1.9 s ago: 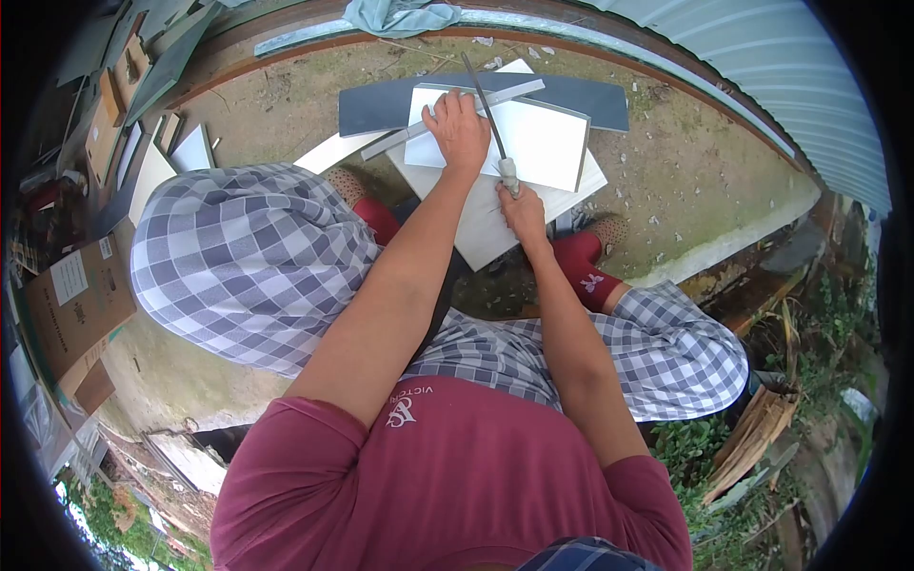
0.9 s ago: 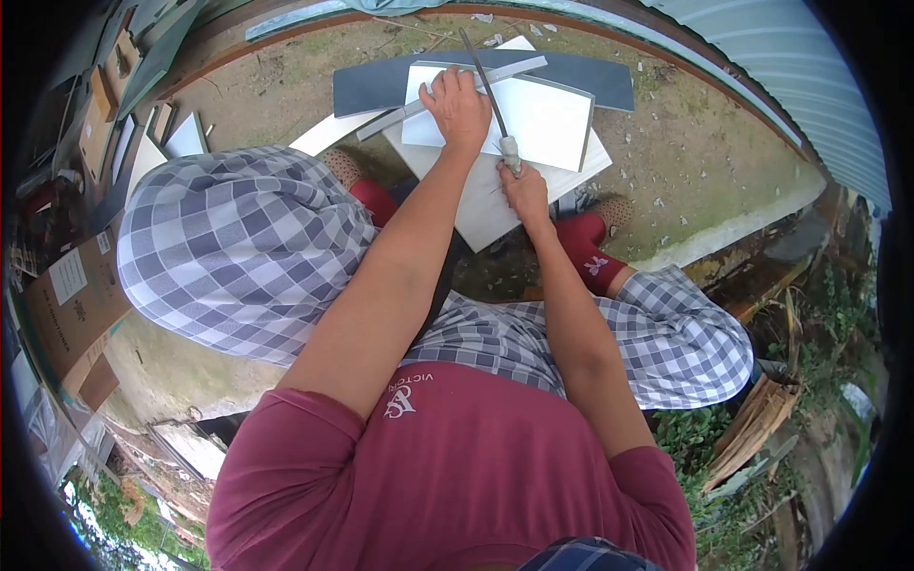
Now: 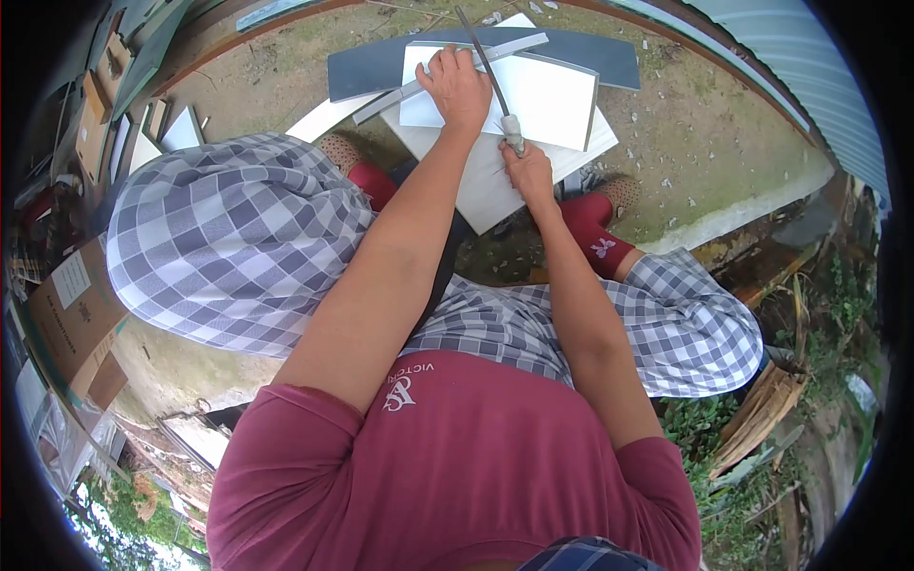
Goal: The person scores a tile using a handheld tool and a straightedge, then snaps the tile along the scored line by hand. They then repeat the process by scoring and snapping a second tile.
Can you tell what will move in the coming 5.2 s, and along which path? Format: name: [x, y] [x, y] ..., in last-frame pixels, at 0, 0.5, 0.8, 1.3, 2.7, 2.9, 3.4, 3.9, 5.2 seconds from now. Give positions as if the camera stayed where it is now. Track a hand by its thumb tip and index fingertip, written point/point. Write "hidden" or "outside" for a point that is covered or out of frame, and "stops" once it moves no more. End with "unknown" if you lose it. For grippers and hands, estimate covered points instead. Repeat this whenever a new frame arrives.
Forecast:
long gray metal straightedge strip: [450, 71] [449, 72] [450, 72] [450, 73] [451, 72] [450, 72] [451, 72] [418, 86] [449, 74]

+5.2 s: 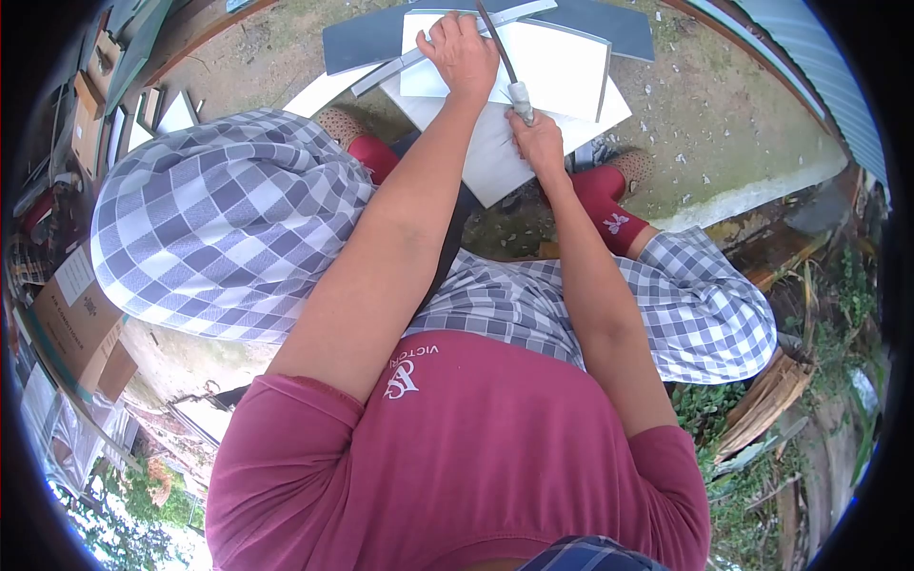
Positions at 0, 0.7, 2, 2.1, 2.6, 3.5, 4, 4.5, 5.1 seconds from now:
long gray metal straightedge strip: [453, 41] [388, 71] [452, 38] stops

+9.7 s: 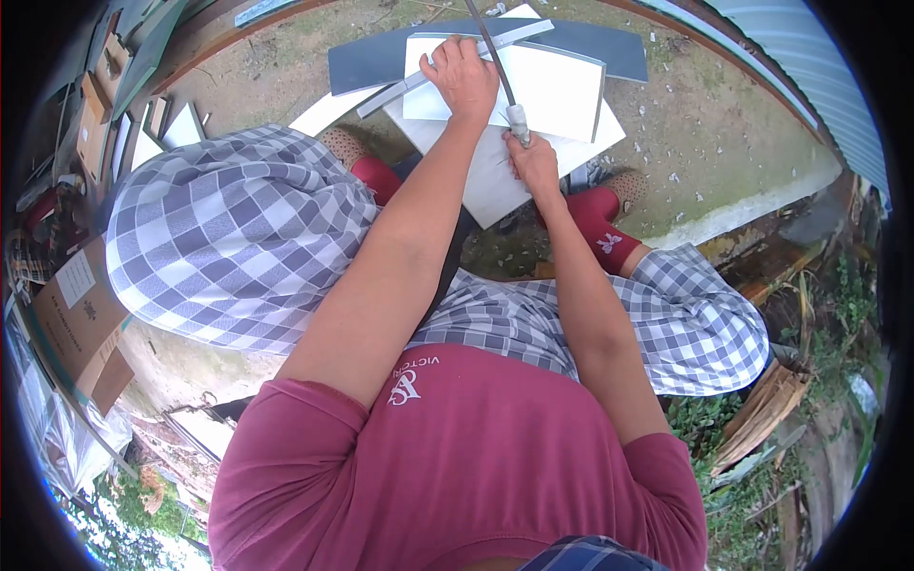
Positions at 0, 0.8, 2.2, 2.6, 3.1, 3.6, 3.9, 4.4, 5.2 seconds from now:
right hand: [505, 134]/[510, 150] [511, 134]/[518, 143] [521, 134]/[530, 140] [520, 127]/[531, 135] [522, 128]/[534, 137] [522, 134]/[534, 141] [521, 132]/[532, 138] [520, 129]/[532, 141] [524, 138]/[533, 148]

